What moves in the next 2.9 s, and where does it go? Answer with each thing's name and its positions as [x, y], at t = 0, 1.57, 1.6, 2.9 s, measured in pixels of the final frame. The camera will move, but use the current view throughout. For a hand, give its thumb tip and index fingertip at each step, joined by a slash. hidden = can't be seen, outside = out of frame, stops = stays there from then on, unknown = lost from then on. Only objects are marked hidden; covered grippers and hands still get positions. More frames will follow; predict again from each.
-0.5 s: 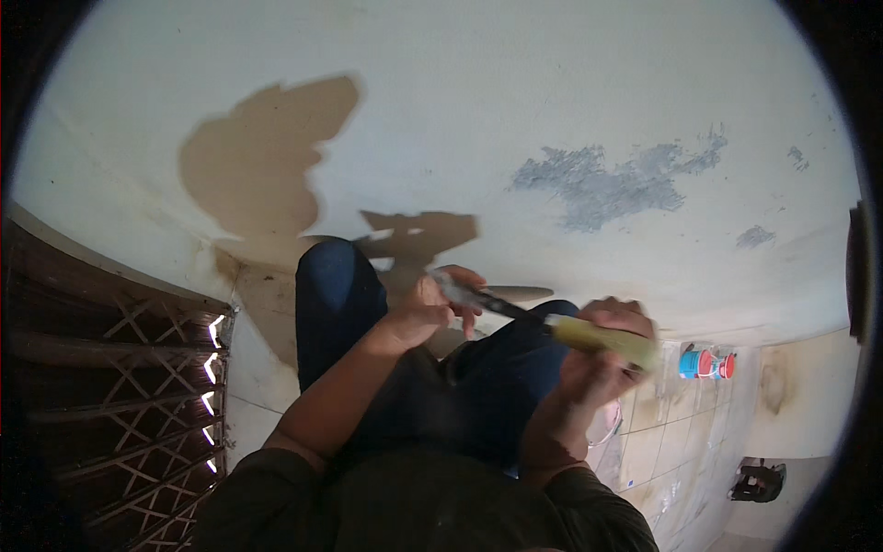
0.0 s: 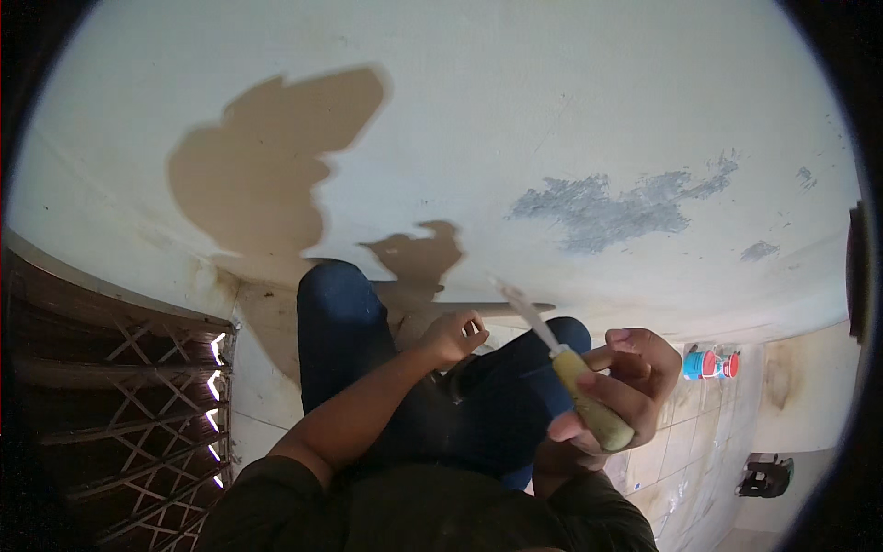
putty knife with yellow handle: [563, 359] [527, 311] [528, 333] [546, 313]
right hand: [538, 435]/[589, 373] [505, 436]/[493, 406] [504, 431]/[493, 401] [511, 436]/[526, 432]

